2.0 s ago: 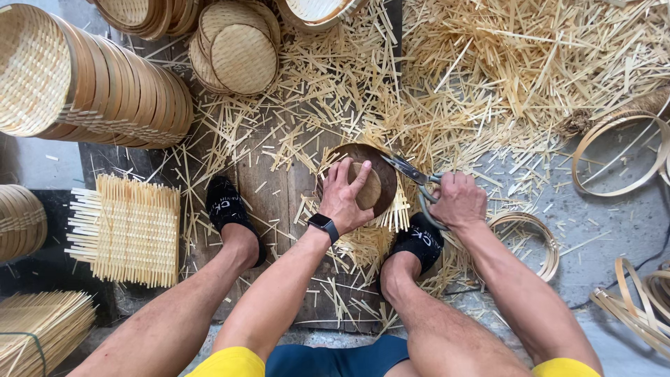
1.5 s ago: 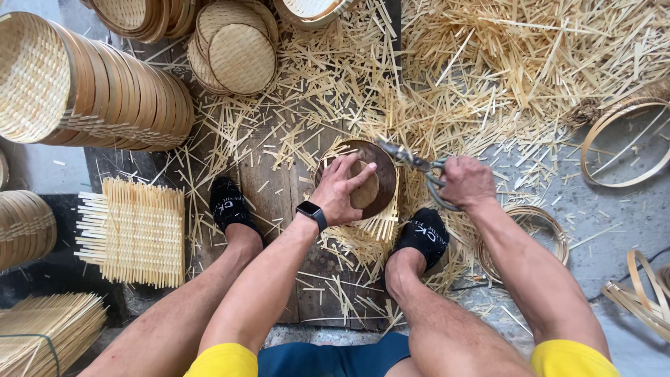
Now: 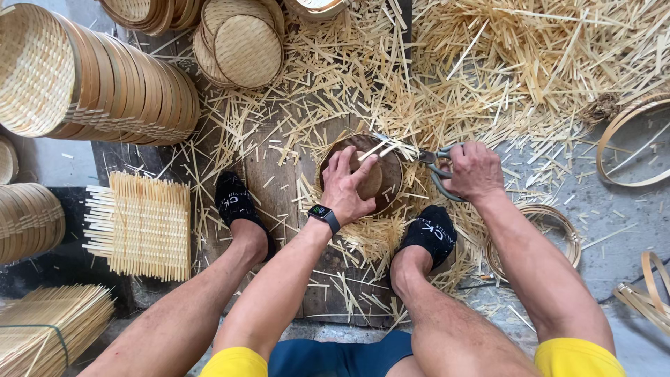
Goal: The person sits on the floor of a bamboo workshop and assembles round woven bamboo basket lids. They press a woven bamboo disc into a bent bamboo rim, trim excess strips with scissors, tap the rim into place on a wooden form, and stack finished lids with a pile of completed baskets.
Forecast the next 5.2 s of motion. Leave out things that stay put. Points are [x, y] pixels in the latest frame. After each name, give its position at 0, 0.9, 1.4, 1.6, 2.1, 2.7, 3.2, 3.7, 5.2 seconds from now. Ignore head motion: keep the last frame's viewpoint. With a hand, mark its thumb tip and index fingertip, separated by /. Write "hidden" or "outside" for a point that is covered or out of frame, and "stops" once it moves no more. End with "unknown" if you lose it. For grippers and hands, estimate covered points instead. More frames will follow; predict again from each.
large metal scissors: [430, 159] [420, 157] [415, 156] [429, 159] [428, 159] [416, 154] [459, 144] [477, 122] [488, 118]
round dark wooden form with knob: [362, 176] [362, 176] [366, 174] [362, 174] [364, 174] [365, 178] [360, 175] [357, 178] [386, 191]
left hand: [371, 203]/[374, 157] [372, 202]/[372, 152] [384, 199]/[380, 147] [385, 196]/[363, 147] [388, 200]/[378, 150] [363, 215]/[392, 177] [371, 211]/[389, 169] [380, 202]/[366, 157] [385, 148]/[379, 146]
right hand: [447, 164]/[460, 158] [433, 171]/[453, 155] [432, 167]/[448, 153] [447, 161]/[457, 158] [443, 161]/[457, 157] [438, 165]/[444, 149] [461, 158]/[482, 167] [452, 132]/[468, 145] [411, 178]/[415, 178]

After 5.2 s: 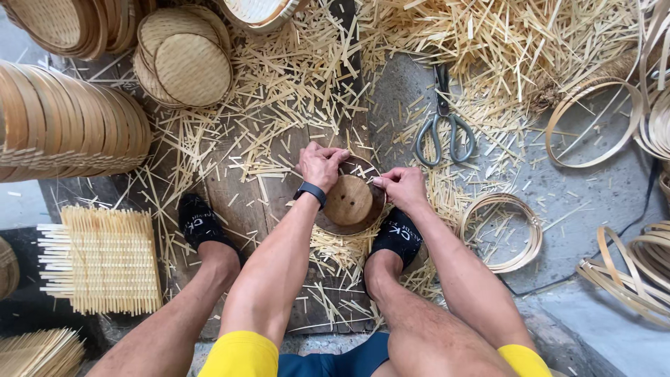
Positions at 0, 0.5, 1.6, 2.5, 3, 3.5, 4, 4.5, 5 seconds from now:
round dark wooden form with knob: [350, 197] [343, 198] [330, 190] [358, 200] [320, 173] [283, 191] stops
round woven bamboo lid: hidden [345, 195] [324, 182] [281, 166] [253, 109] [343, 157] [350, 166] [350, 167] [294, 128]
left hand: [347, 153]/[342, 151] [312, 185]/[304, 181] [318, 195]/[309, 179] [313, 161]/[287, 141] [259, 180]/[269, 158] [324, 221]/[336, 195] [331, 223]/[347, 203] [335, 222]/[346, 202] [271, 184]/[286, 167]
right hand: [376, 180]/[381, 179] [382, 191]/[383, 182] [341, 211]/[369, 163] [423, 211]/[388, 191] [353, 183]/[351, 176] [406, 174]/[387, 162] [397, 173]/[389, 168] [397, 178]/[393, 170] [397, 182]/[392, 181]

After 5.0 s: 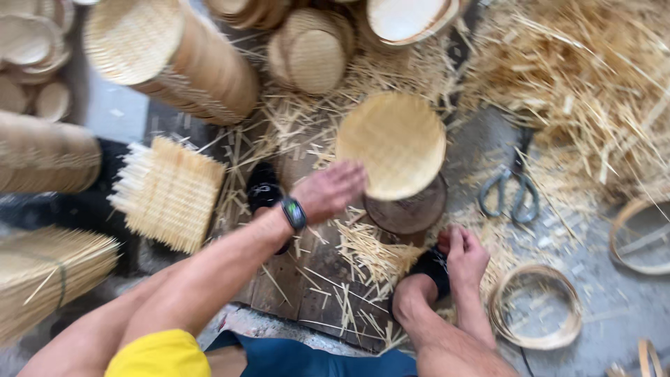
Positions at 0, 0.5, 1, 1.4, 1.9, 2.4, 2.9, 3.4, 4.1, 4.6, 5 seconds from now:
round woven bamboo lid: [390, 146] [118, 12] [129, 14] [123, 12] [134, 18] [124, 36] stops
square woven bamboo mat: [173, 194] [173, 194] [173, 194] [173, 194] [173, 194] [173, 194] [164, 181] [182, 170] [389, 181] stops
left hand: [348, 186]/[368, 176] [161, 61]/[164, 52] [165, 63]/[172, 48] [156, 59]/[168, 58] [163, 64]/[175, 66] [209, 125]/[202, 111] [209, 193]/[203, 190] [219, 169]/[216, 171] [349, 181]/[335, 168] [364, 207]/[376, 166] [363, 224]/[387, 198]
right hand: [454, 228]/[448, 226] [427, 230]/[428, 230] [426, 229]/[428, 225] [426, 229]/[427, 225] [427, 229]/[428, 225] [428, 229]/[428, 227] [412, 215]/[402, 222] [427, 217]/[414, 218] [423, 194]/[429, 185] stops

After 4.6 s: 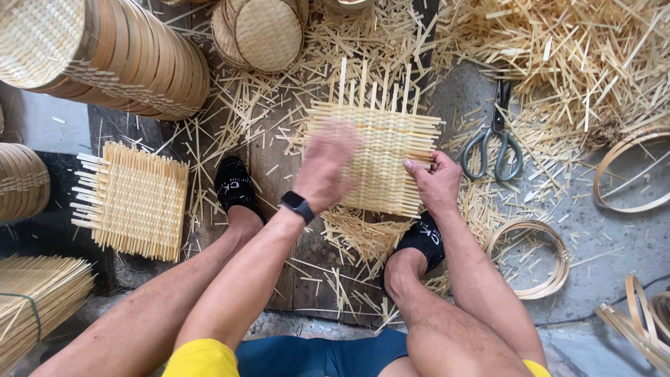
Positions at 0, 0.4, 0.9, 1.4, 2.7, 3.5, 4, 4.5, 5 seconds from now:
bent bamboo rim strip: hidden [528, 265] [528, 265] [519, 269] [448, 364] [381, 214] [373, 228] [363, 177] [363, 159]
left hand: [349, 183]/[354, 138] [350, 200]/[371, 170] [347, 209]/[364, 177] [346, 213]/[362, 179] [367, 187]/[388, 237] [295, 124]/[323, 141] [340, 122]/[328, 146] [313, 121]/[316, 129] [323, 146]/[319, 139]
right hand: [408, 161]/[415, 152] [405, 163]/[412, 154] [413, 176]/[428, 166] [548, 282]/[574, 290] [399, 244]/[409, 235] [478, 146]/[441, 151] [451, 152]/[431, 184] [432, 157]/[433, 150] [411, 158]/[412, 148]

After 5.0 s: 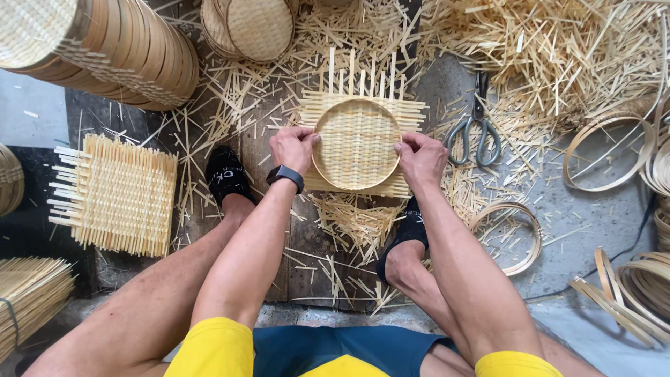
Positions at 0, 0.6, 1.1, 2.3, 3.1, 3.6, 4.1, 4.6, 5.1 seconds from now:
large metal scissors: [476, 121] [476, 121] [476, 121] [476, 121] [476, 121] [476, 120] [468, 167] [408, 164] [416, 151]
round dark wooden form with knob: hidden hidden hidden hidden hidden [370, 162] [361, 144] [354, 144] [362, 145]
square woven bamboo mat: [359, 141] [359, 141] [359, 141] [357, 138] [389, 128] [373, 167] [365, 140] [358, 140] [366, 140]
left hand: [315, 136]/[311, 129] [316, 136]/[310, 131] [319, 135]/[313, 131] [359, 104]/[355, 107] [380, 145]/[371, 127] [365, 192]/[388, 170] [377, 169]/[373, 129] [384, 162]/[350, 125] [381, 174]/[364, 125]
right hand: [400, 145]/[402, 135] [399, 148]/[404, 141] [399, 148]/[405, 141] [366, 107]/[369, 93] [559, 144]/[559, 141] [461, 153]/[484, 142] [454, 191]/[464, 188] [409, 180]/[435, 170] [428, 159]/[442, 158]

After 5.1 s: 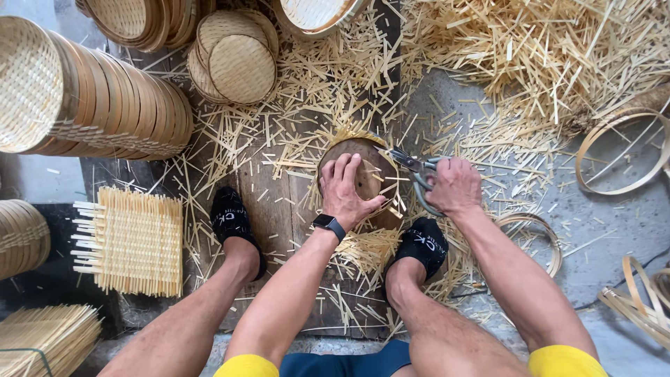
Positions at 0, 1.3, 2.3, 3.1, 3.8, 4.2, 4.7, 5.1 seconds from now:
large metal scissors: [418, 170] [411, 164] [417, 169] [405, 168] [414, 172] [406, 173] [408, 172] [469, 153]
round dark wooden form with knob: [358, 174] [354, 183] [355, 187] [353, 189] [344, 193] [349, 193] stops
square woven bamboo mat: [359, 171] [353, 183] [355, 187] [353, 189] hidden hidden hidden hidden
left hand: [381, 200]/[358, 154] [350, 217]/[378, 188] [364, 214]/[379, 175] [375, 207]/[358, 162] [353, 223]/[350, 170] [361, 223]/[367, 177] [353, 233]/[375, 195] [350, 173]/[339, 152]
right hand: [430, 176]/[445, 174] [434, 170]/[444, 165] [438, 168]/[448, 168] [426, 183]/[438, 169] [428, 175]/[440, 165] [432, 176]/[438, 171] [433, 174]/[440, 172] [450, 177]/[484, 168]

